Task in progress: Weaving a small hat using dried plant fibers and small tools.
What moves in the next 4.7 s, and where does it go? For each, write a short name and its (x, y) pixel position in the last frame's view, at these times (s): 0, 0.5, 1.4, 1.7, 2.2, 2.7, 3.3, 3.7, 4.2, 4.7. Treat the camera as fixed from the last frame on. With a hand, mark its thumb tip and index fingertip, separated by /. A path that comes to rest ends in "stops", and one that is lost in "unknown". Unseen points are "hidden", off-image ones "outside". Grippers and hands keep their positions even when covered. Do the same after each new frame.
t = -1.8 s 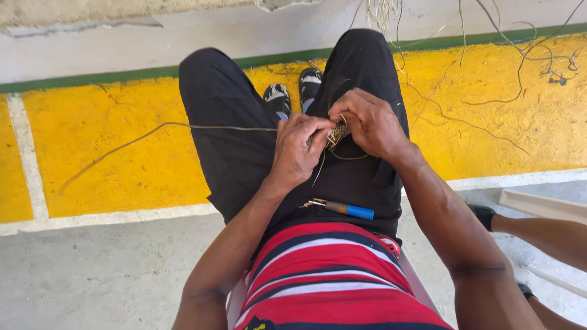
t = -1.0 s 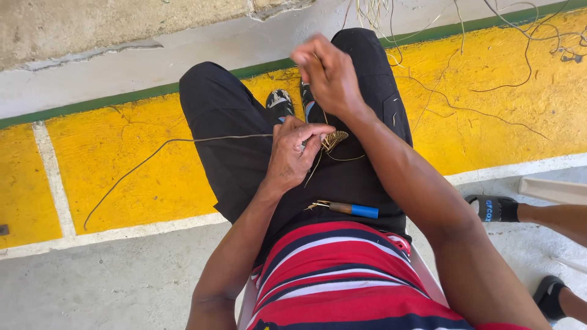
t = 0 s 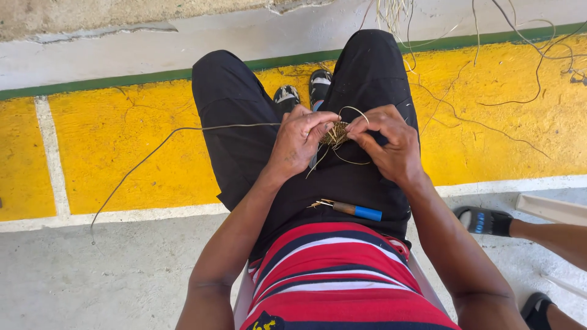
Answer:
right hand: (351, 136)/(354, 130) (345, 132)/(346, 126) (342, 131)/(342, 127) (345, 136)/(342, 127) (341, 95)/(339, 95) (331, 71)/(326, 75) (372, 155)/(363, 139) (355, 138)/(357, 131) stops

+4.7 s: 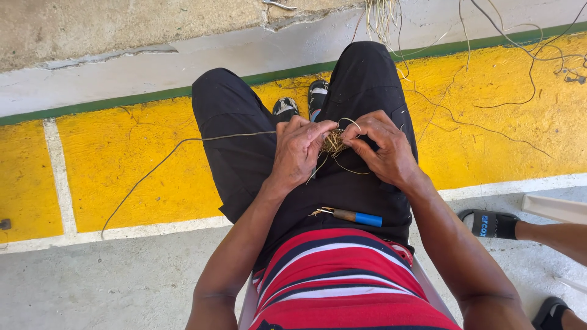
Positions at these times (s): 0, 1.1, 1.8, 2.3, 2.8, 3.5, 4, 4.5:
small woven fiber hat piece with loose strands: (334, 141) (340, 141) (341, 140) (339, 142) (338, 143) (345, 141) stops
right hand: (347, 143)/(349, 135) (342, 120)/(337, 112) (336, 51)/(336, 48) (356, 149)/(359, 134) (348, 144)/(349, 140) (354, 131)/(350, 128) (341, 123)/(336, 120) (321, 51)/(324, 46)

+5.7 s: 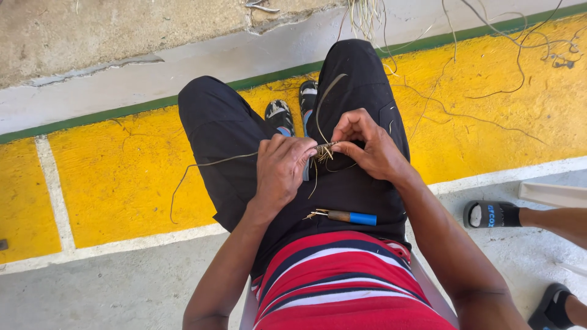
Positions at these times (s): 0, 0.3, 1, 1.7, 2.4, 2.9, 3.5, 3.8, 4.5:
left hand: (315, 153)/(314, 142) (311, 146)/(311, 138) (314, 138)/(316, 132) (315, 136)/(321, 128) (313, 138)/(321, 127) (312, 138)/(322, 129) (312, 140)/(317, 133) (317, 140)/(318, 135) (315, 142)/(322, 129)
right hand: (335, 148)/(340, 128) (329, 142)/(333, 123) (320, 108)/(324, 113) (339, 153)/(338, 144) (330, 142)/(331, 136) (330, 114)/(323, 106) (322, 129)/(315, 121) (315, 110)/(325, 125) (339, 159)/(337, 151)

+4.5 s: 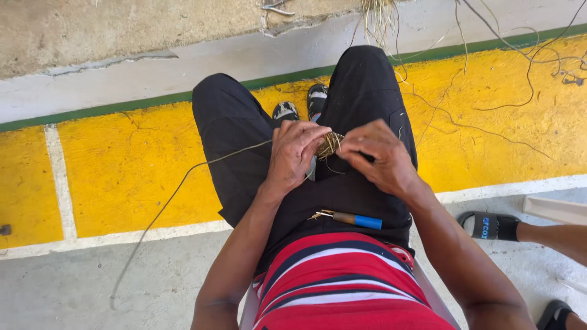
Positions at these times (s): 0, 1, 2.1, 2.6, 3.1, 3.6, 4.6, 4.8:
awl with blue and brown handle: (354, 219) (348, 217) (348, 171) (352, 180) (347, 178) (353, 209) (351, 220) (351, 220)
left hand: (321, 142)/(329, 129) (327, 141)/(328, 128) (329, 150)/(326, 144) (328, 144)/(324, 138) (330, 146)/(326, 142) (324, 141)/(320, 137) (320, 137)/(329, 127) (320, 138)/(327, 130)
right hand: (344, 160)/(343, 152) (347, 218)/(348, 204) (343, 167)/(337, 153) (345, 168)/(334, 149) (343, 165)/(336, 151) (337, 206)/(330, 187) (345, 172)/(347, 161) (337, 153)/(339, 147)

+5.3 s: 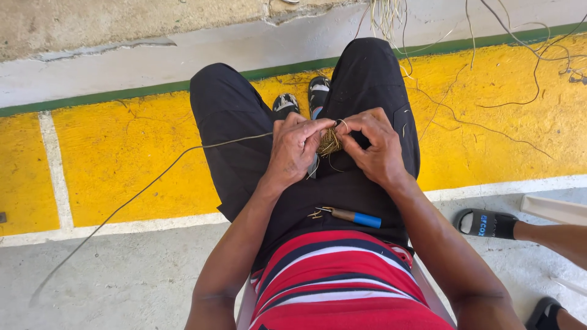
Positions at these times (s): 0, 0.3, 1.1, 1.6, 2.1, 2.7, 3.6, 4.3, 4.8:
small woven fiber hat piece with loose strands: (329, 140) (327, 142) (339, 143) (340, 146) (339, 144) (333, 142) (329, 143) (338, 145) (338, 150)
left hand: (323, 132)/(332, 123) (322, 134)/(334, 123) (329, 141)/(341, 131) (331, 144)/(346, 135) (332, 135)/(331, 132) (327, 133)/(333, 126) (332, 143)/(333, 129) (326, 144)/(338, 127) (330, 147)/(330, 140)
right hand: (340, 136)/(343, 130) (336, 134)/(339, 129) (328, 92)/(327, 99) (340, 99)/(331, 101) (334, 111)/(338, 112) (349, 165)/(341, 158) (346, 144)/(345, 136) (346, 127)/(338, 122) (353, 90)/(351, 87)

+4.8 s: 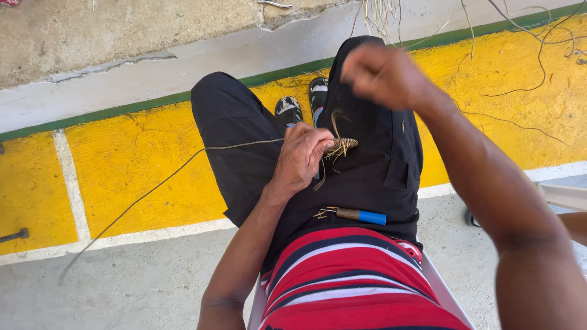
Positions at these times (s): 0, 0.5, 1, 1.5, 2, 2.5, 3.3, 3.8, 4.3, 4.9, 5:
small woven fiber hat piece with loose strands: (340, 146) (340, 143) (337, 141) (331, 140) (332, 142) (336, 141) (343, 145) (331, 156) (331, 149) stops
left hand: (332, 144)/(331, 137) (332, 138)/(333, 133) (326, 135)/(335, 126) (327, 132)/(332, 122) (327, 133)/(333, 124) (327, 136)/(333, 127) (333, 150)/(333, 141) (315, 153)/(308, 146) (328, 158)/(308, 164) (338, 155)/(311, 155) (340, 155)/(314, 154)
right hand: (351, 85)/(350, 83) (334, 124)/(337, 124) (359, 149)/(351, 152) (344, 138)/(345, 130) (342, 138)/(343, 130) (347, 126)/(341, 118) (345, 151)/(340, 139) (350, 164)/(347, 157) (350, 156)/(349, 151) (352, 152)/(351, 145) (352, 154)/(351, 147)

